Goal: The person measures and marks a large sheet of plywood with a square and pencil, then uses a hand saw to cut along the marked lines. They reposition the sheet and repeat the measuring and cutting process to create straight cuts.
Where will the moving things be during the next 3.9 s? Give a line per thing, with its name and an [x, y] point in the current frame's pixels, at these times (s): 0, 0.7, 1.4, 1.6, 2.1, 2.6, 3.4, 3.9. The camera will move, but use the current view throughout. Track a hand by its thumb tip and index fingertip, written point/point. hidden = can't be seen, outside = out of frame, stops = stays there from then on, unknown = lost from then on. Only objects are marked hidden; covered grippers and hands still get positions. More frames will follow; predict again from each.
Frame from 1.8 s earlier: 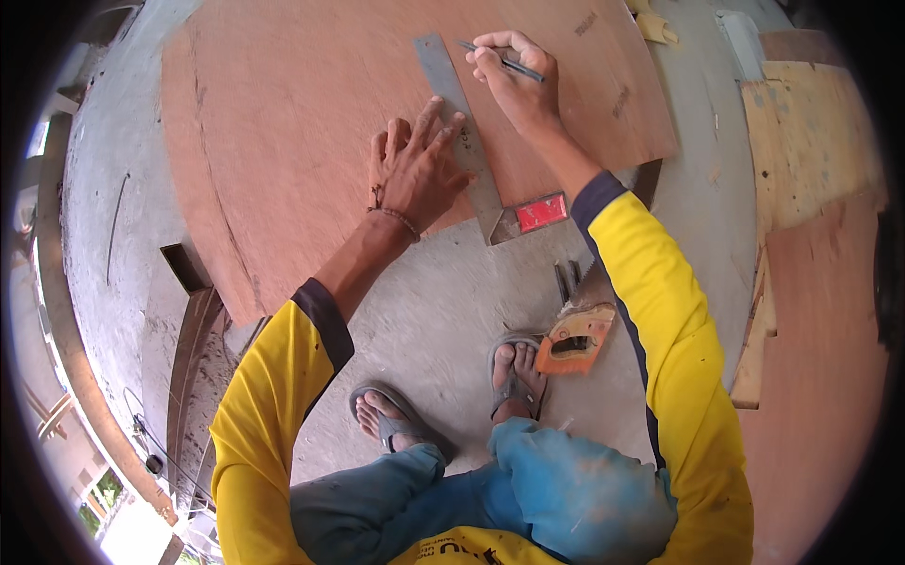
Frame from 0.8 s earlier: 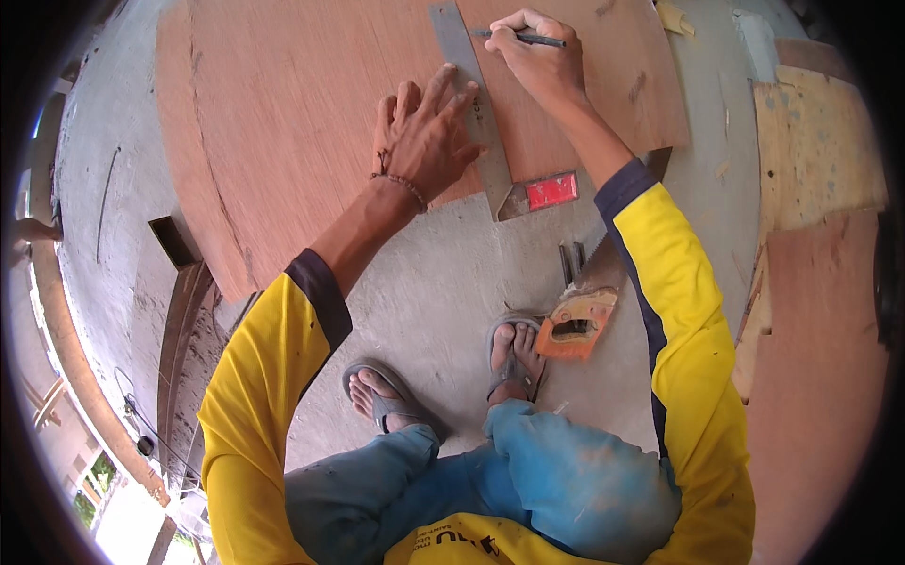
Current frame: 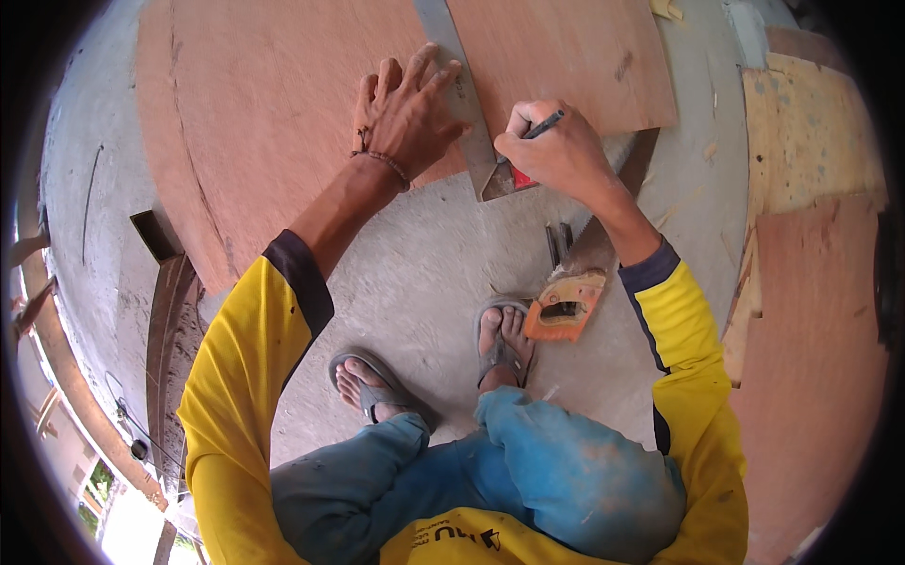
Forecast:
metal try square with red handle: [471, 120] [477, 112] [355, 256] [280, 331] [213, 365] [242, 367] [241, 414] [241, 414]
dark pencil: [537, 129] [532, 183] [479, 289] [388, 344] [459, 276] [424, 302] [202, 322] hidden
hand saw with orange handle: [594, 243] [594, 243] [594, 243] [594, 243] [594, 243] [594, 243] [594, 243] [604, 226]
left hand: [460, 123]/[454, 68] [388, 127]/[384, 81] [360, 344]/[395, 289] [334, 317]/[368, 305] [245, 372]/[258, 381] [263, 370]/[280, 383] [251, 391]/[234, 394] [415, 214]/[425, 203]
right hand: [512, 133]/[520, 140] [524, 186]/[526, 179] [449, 318]/[462, 310] [394, 344]/[378, 349] [445, 300]/[461, 313] [417, 331]/[435, 324] [231, 334]/[224, 312] [569, 308]/[578, 312]

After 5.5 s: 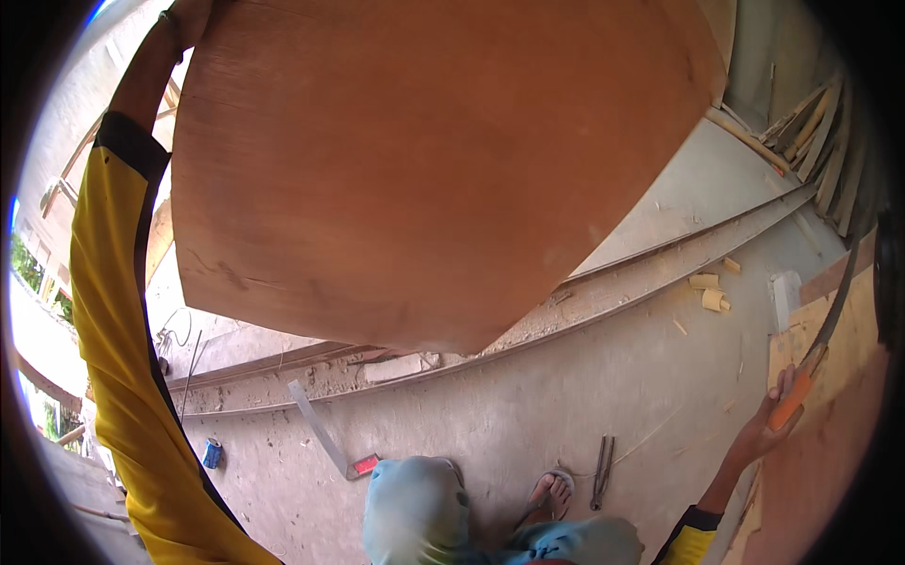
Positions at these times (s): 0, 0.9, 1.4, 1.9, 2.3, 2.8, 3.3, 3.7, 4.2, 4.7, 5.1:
large reddish plywood sheet: [417, 148] [526, 241] [520, 281] [510, 261] stops
hand saw with orange handle: [831, 322] [759, 202] [688, 216] [583, 204] [571, 196] [566, 200] [559, 192] [558, 189] [552, 174] [551, 168] [545, 157]
left hand: outside [513, 119]/[501, 121] [515, 162]/[503, 160] [505, 152]/[499, 158] [518, 153]/[505, 163] stops
right hand: [780, 387]/[797, 374] [731, 296]/[745, 296] [709, 310]/[715, 312] [599, 277]/[602, 283] [590, 257]/[592, 244] [592, 268]/[594, 238] [586, 254]/[588, 225] [587, 251]/[588, 221] [579, 233]/[582, 206] [576, 220]/[579, 192] [566, 207]/[570, 182]

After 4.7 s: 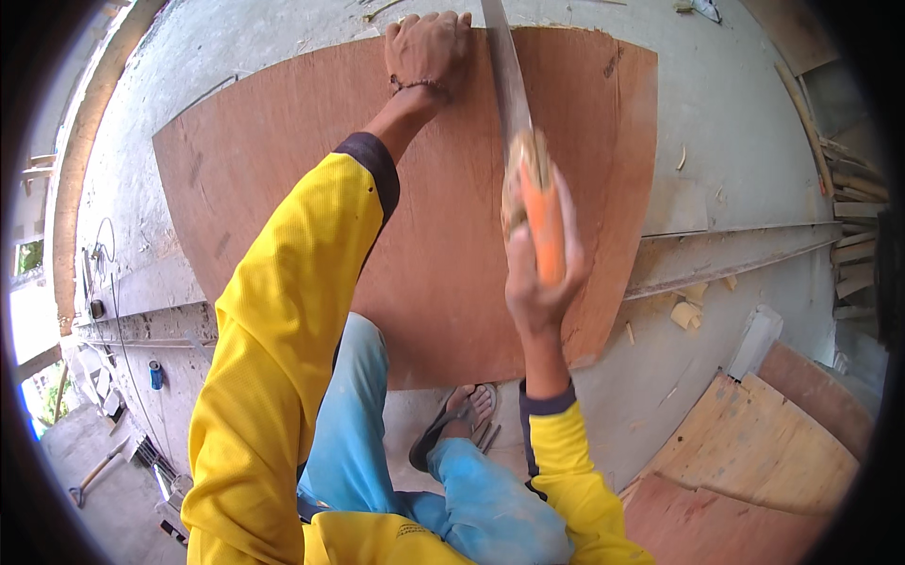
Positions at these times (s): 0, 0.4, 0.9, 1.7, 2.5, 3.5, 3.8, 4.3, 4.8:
hand saw with orange handle: [515, 106] [512, 72] [508, 68] [541, 208] [525, 208] [537, 258] [512, 83] [512, 94] [510, 143]
right hand: [527, 228]/[558, 170] [519, 190]/[550, 135] [523, 197]/[555, 140] [548, 340]/[583, 288] [534, 336]/[563, 287] [540, 384]/[571, 333] [528, 212]/[554, 165] [522, 211]/[550, 167] [518, 261]/[548, 212]

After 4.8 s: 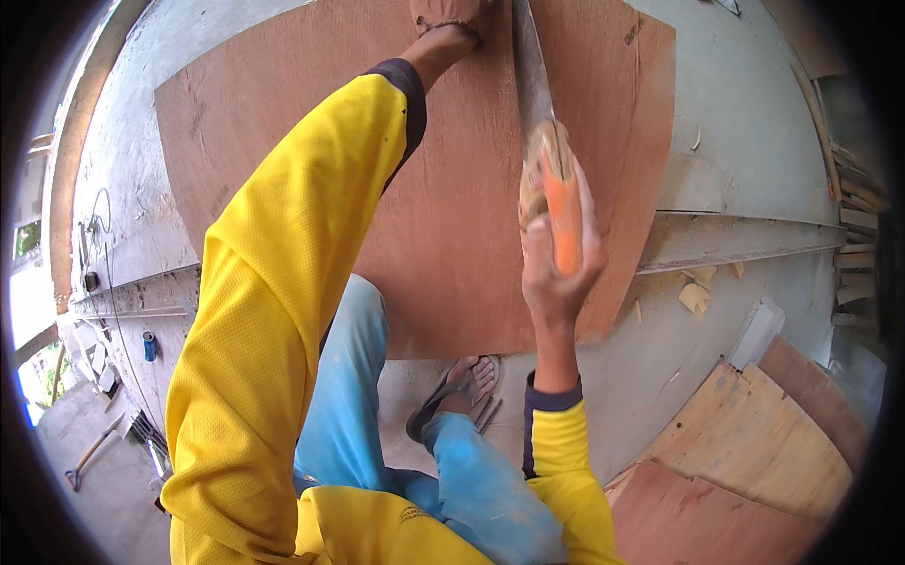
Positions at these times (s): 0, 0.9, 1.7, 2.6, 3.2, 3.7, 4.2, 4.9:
hand saw with orange handle: [534, 96] [541, 101] [549, 271] [537, 249] [549, 275] [545, 292] [536, 298] [535, 214]
right hand: [538, 218]/[570, 172] [545, 208]/[575, 169] [541, 405]/[568, 364] [536, 365]/[563, 325] [543, 395]/[569, 356] [534, 413]/[561, 378] [527, 418]/[551, 384] [532, 328]/[562, 285]

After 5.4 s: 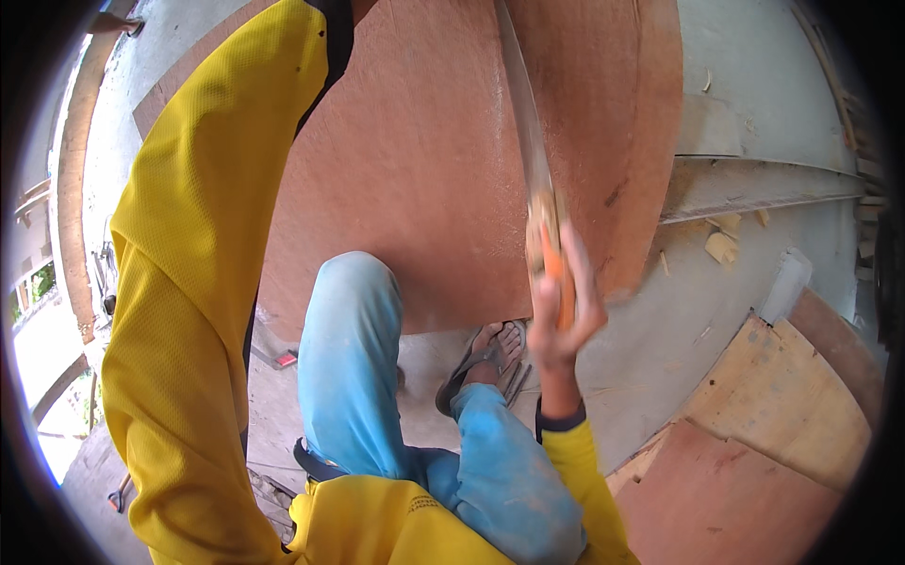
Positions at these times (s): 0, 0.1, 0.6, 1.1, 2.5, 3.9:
hand saw with orange handle: [534, 162] [544, 236] [548, 248] [543, 263] [536, 221] [536, 170]
right hand: [550, 278]/[572, 230] [554, 369]/[575, 328] [559, 377]/[576, 339] [558, 392]/[570, 355] [550, 334]/[564, 291] [542, 245]/[551, 201]

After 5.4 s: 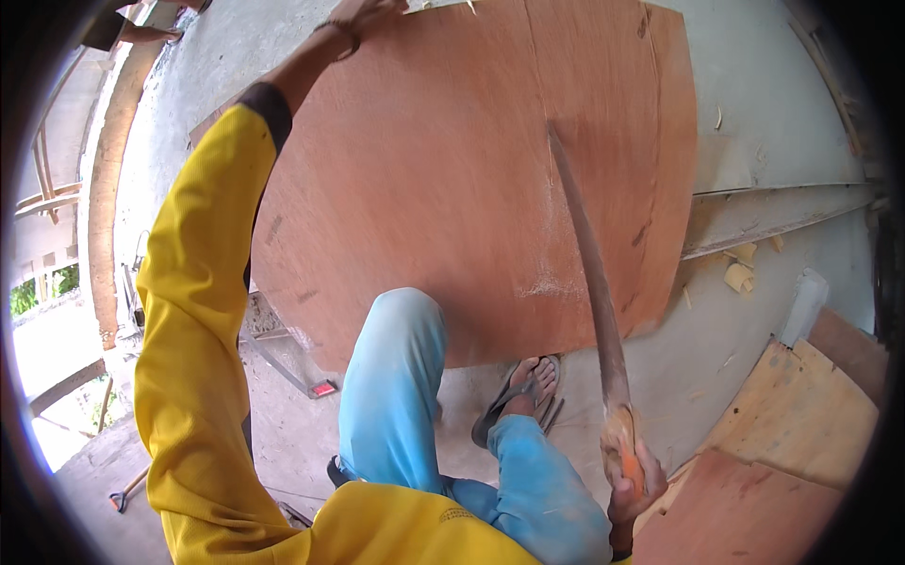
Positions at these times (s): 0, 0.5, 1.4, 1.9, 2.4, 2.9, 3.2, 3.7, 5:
large reddish plywood sheet: [460, 177] [453, 174] [452, 168] [450, 175] [447, 176] [447, 176] [451, 169] [440, 170] [434, 175]
hand saw with orange handle: [605, 332] [599, 62] [477, 101] [472, 95] [497, 141] [519, 127] [513, 123] [499, 150] [480, 128]
left hand: outside/[394, 9] [431, 4]/[418, 18] [446, 6]/[418, 23] [446, 10]/[419, 26] [446, 7]/[420, 21] [464, 3]/[436, 16] outside/[445, 15] outside/[427, 16] outside/[418, 19]
right hand: [626, 484]/[644, 444] [669, 248]/[695, 162] [498, 218]/[512, 160] [498, 205]/[506, 153] [517, 262]/[533, 209] [558, 262]/[592, 193] [553, 274]/[586, 221] [521, 294]/[549, 242] [511, 261]/[544, 202]

